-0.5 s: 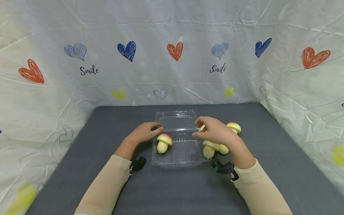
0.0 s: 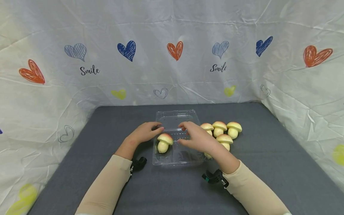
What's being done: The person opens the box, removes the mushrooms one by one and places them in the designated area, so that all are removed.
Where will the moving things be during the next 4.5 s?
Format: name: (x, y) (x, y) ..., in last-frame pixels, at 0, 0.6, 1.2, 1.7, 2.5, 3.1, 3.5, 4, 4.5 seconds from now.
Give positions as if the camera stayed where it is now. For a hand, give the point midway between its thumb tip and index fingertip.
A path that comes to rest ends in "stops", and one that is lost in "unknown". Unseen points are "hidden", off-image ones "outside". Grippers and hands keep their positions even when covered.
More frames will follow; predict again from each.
yellow toy mushroom with reddish cap: (164, 143) (164, 143) (165, 145) (165, 147) (180, 143) (199, 135) (215, 132) (233, 135) (243, 139)
right hand: (177, 135) (166, 143) (166, 145) (166, 145) (179, 136) (200, 129) (215, 128) (234, 129) (244, 133)

